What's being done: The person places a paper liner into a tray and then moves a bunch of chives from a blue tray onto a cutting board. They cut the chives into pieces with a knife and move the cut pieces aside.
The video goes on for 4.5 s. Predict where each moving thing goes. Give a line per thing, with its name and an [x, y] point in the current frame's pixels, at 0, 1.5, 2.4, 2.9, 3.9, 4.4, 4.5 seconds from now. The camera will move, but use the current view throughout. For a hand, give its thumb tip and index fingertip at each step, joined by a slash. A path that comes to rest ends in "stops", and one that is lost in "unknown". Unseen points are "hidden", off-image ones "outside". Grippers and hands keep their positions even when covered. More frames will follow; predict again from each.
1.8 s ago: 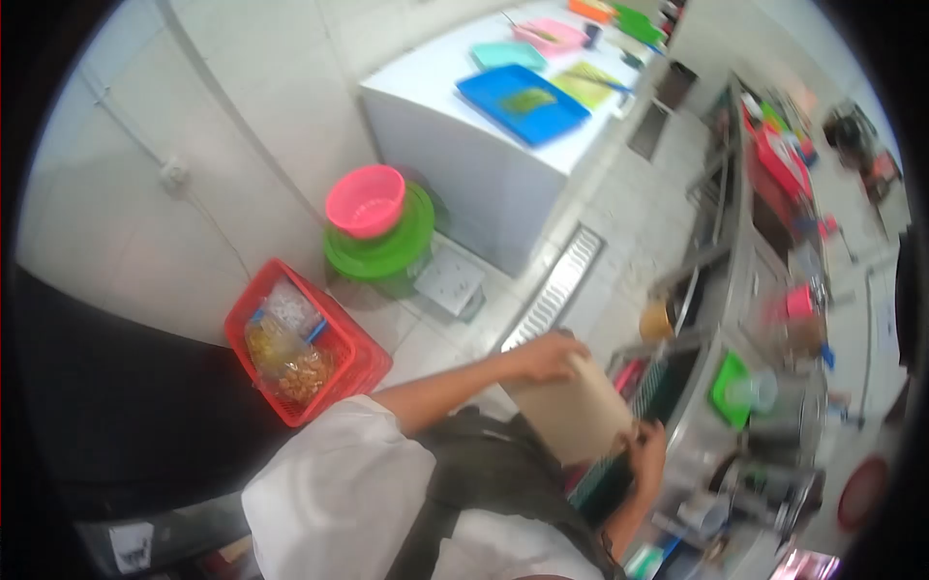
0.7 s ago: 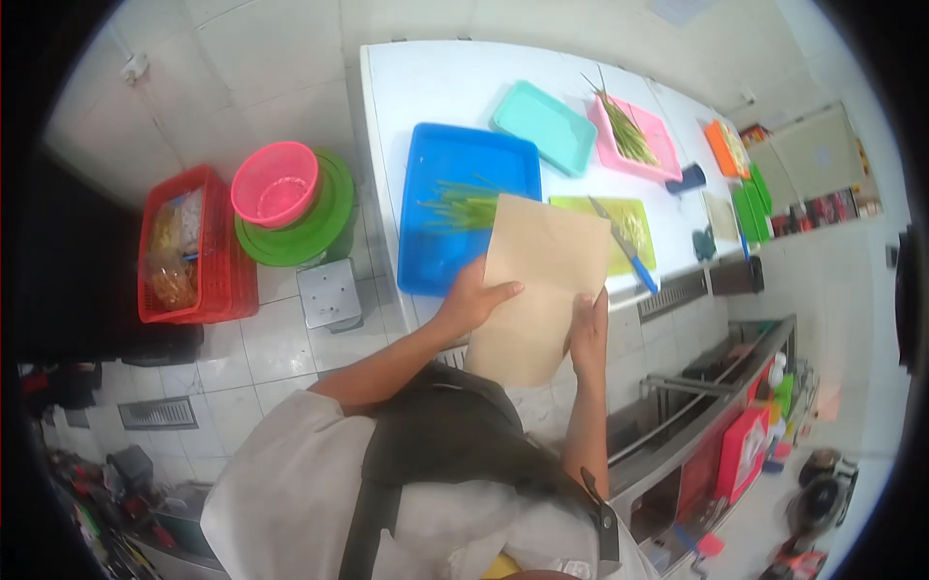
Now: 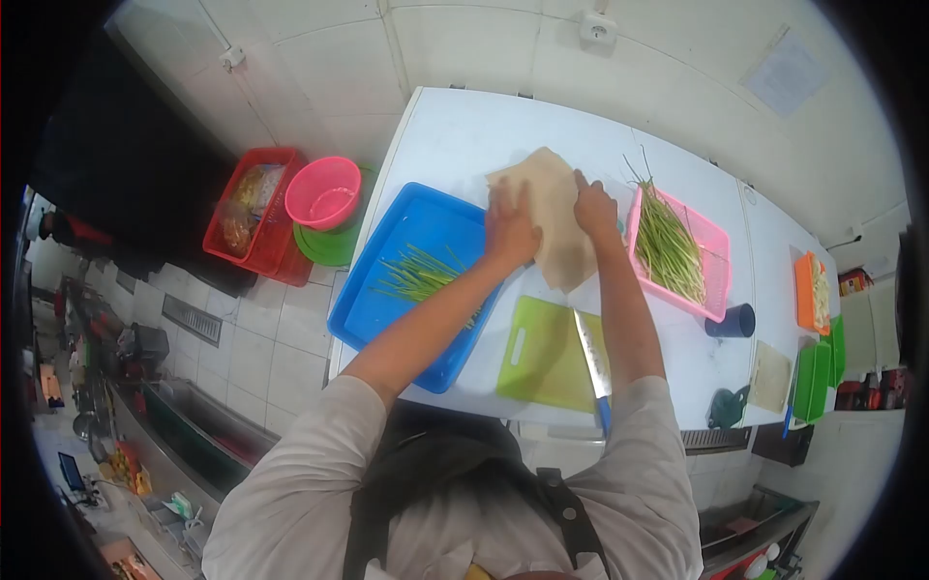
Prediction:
left hand: [536, 222]/[522, 180] [567, 214]/[566, 183] [506, 178]/[503, 181] [564, 207]/[565, 180] [507, 197]/[545, 168] [487, 198]/[544, 174] [486, 195]/[549, 176]
right hand: [583, 193]/[579, 172] [551, 227]/[572, 208] [564, 231]/[581, 208] [551, 240]/[575, 215] [568, 223]/[586, 212] [558, 258]/[578, 210] [556, 262]/[577, 210]

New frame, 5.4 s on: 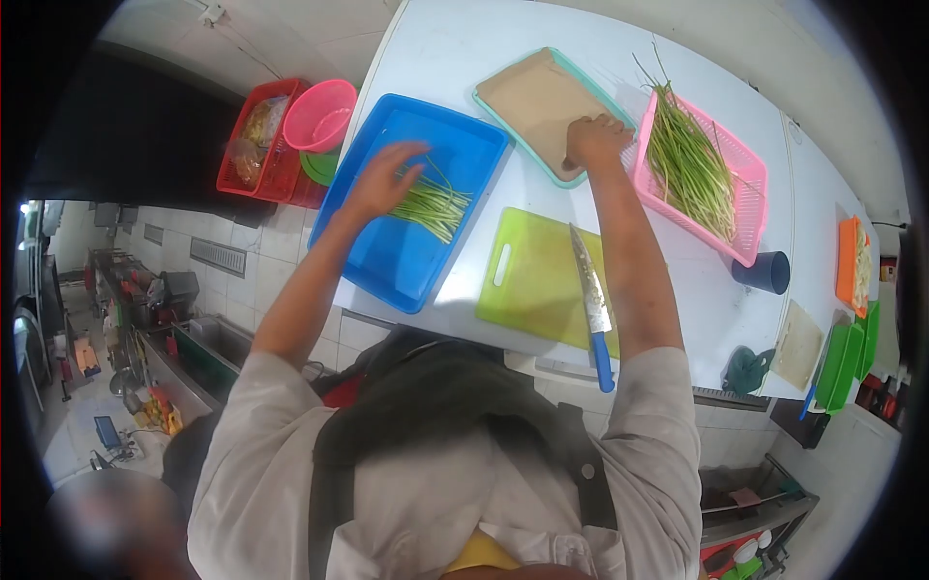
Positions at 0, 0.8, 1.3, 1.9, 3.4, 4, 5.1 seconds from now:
small bunch of chives: hidden [414, 214] [396, 218] [394, 228] [380, 243] [482, 262] [517, 247]
left hand: [421, 167]/[427, 149] [378, 272]/[386, 260] [382, 272]/[391, 259] [399, 249]/[407, 241] [383, 257]/[385, 247] [483, 304]/[486, 291] [390, 245]/[398, 235]
right hand: [566, 159]/[589, 118] [429, 235]/[432, 224] [420, 246]/[424, 238] [416, 256]/[421, 241] [399, 267]/[400, 257] [491, 312]/[493, 300] [537, 290]/[539, 276]

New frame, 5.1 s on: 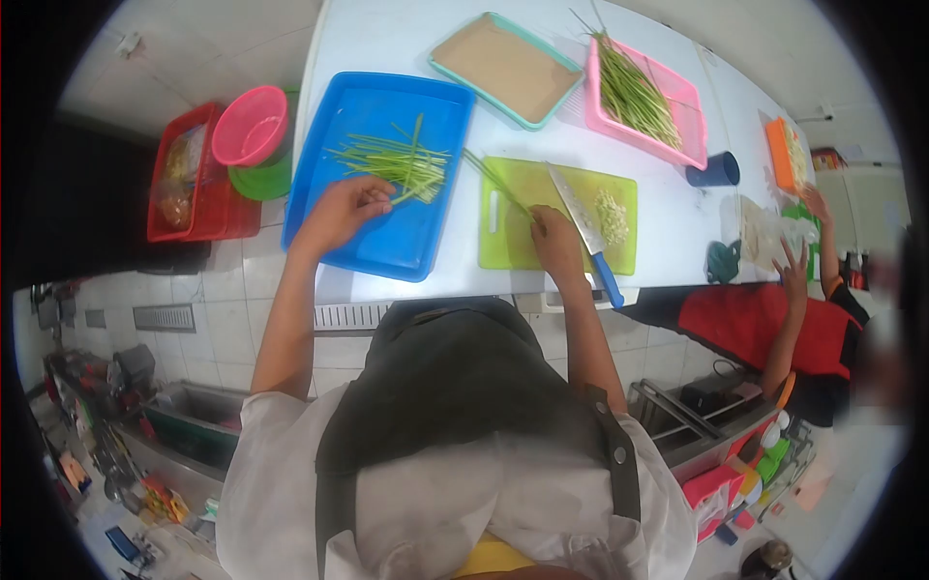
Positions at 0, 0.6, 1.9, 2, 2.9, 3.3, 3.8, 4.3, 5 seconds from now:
small bunch of chives: [507, 190] [512, 207] [498, 211] [497, 213] [498, 213] [495, 211] [492, 209] [500, 214] [500, 214]
left hand: [388, 209]/[393, 198] [514, 231]/[518, 228] [535, 268]/[529, 215] [535, 267]/[529, 216] [535, 267]/[528, 215] [535, 268]/[530, 214] [528, 274]/[533, 215] [405, 181]/[398, 170] [504, 200]/[499, 187]
right hand: [536, 225]/[534, 211] [547, 230]/[540, 223] [496, 196]/[482, 191] [495, 196]/[484, 193] [498, 194]/[499, 196] [500, 192]/[501, 194] [500, 164]/[500, 163] [468, 139]/[476, 139] [508, 183]/[506, 181]

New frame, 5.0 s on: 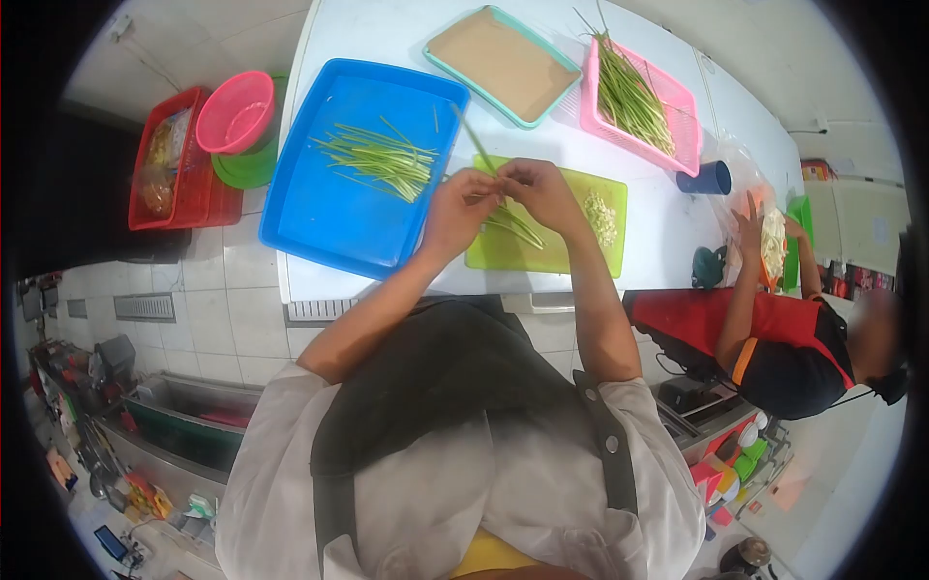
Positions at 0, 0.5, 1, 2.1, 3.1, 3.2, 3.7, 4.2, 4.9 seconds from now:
small bunch of chives: [501, 219] [506, 211] [507, 212] [492, 203] [504, 211] [504, 211] [495, 207] [491, 206] [539, 207]
left hand: [496, 202]/[491, 188] [495, 229]/[493, 217] [490, 238]/[486, 227] [507, 235]/[501, 230] [374, 206]/[376, 199] [373, 209]/[374, 201] [374, 206]/[375, 201] [427, 212]/[428, 201] [506, 239]/[505, 233]
right hand: [501, 184]/[499, 182] [542, 221]/[537, 214] [549, 222]/[545, 212] [531, 237]/[532, 218] [581, 219]/[582, 204] [573, 226]/[574, 211] [535, 229]/[533, 220] [520, 233]/[521, 229] [551, 226]/[544, 219]

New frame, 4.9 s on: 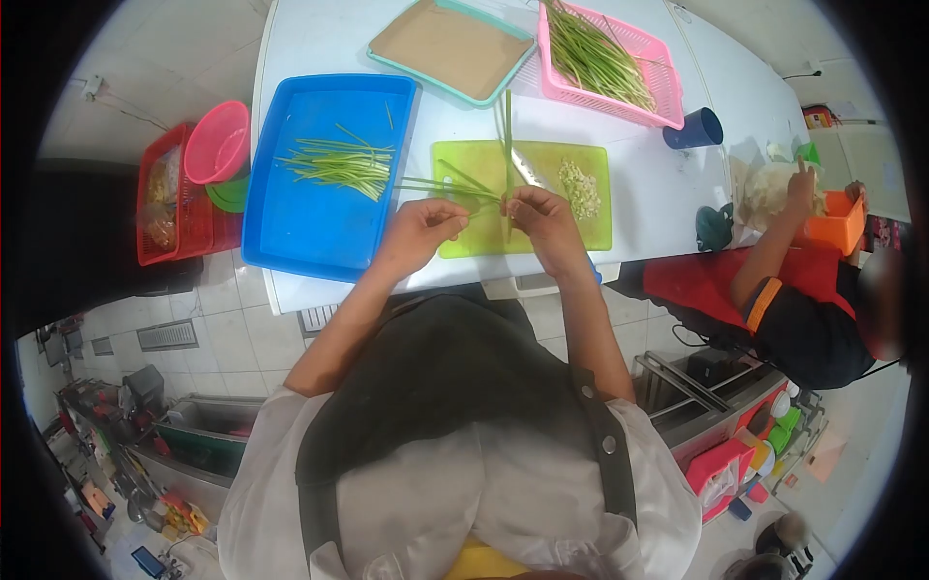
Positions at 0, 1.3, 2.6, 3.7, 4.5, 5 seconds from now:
small bunch of chives: [491, 186] [463, 186] [463, 187] [464, 186] [475, 179] [467, 177]
left hand: [464, 225]/[465, 218] [464, 215]/[463, 211] [461, 215]/[460, 213] [465, 210]/[464, 213] [474, 196]/[473, 186] [463, 184]/[459, 167]
right hand: [509, 204]/[501, 197] [470, 212]/[460, 215] [463, 220]/[462, 219] [476, 198]/[474, 199] [484, 201]/[483, 192] [480, 210]/[488, 171]

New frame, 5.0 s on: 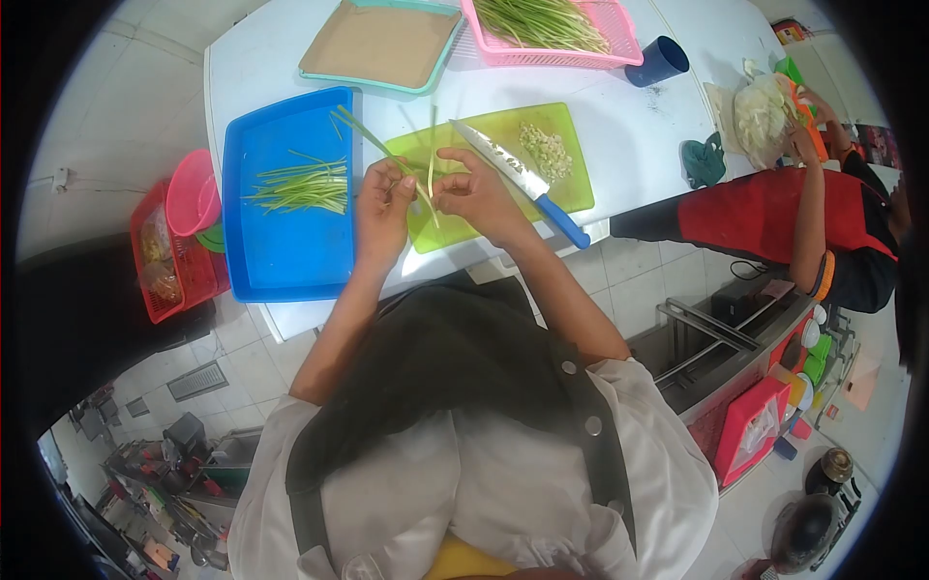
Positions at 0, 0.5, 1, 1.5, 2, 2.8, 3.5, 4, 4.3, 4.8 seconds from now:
left hand: [412, 179]/[405, 163] [421, 192]/[399, 160] [387, 195]/[362, 173] [389, 211]/[372, 191] [406, 210]/[395, 199] [411, 212]/[400, 201] [407, 206]/[403, 197] [434, 213]/[435, 203] [419, 201]/[405, 180] [413, 212]/[412, 197]
right hand: [435, 200]/[437, 158] [418, 200]/[412, 192] [470, 179]/[467, 173] [454, 172]/[453, 160] [415, 218]/[417, 205] [470, 201]/[466, 195] [439, 208]/[443, 203] [438, 206]/[445, 204] [457, 188]/[461, 182] [449, 194]/[449, 193]

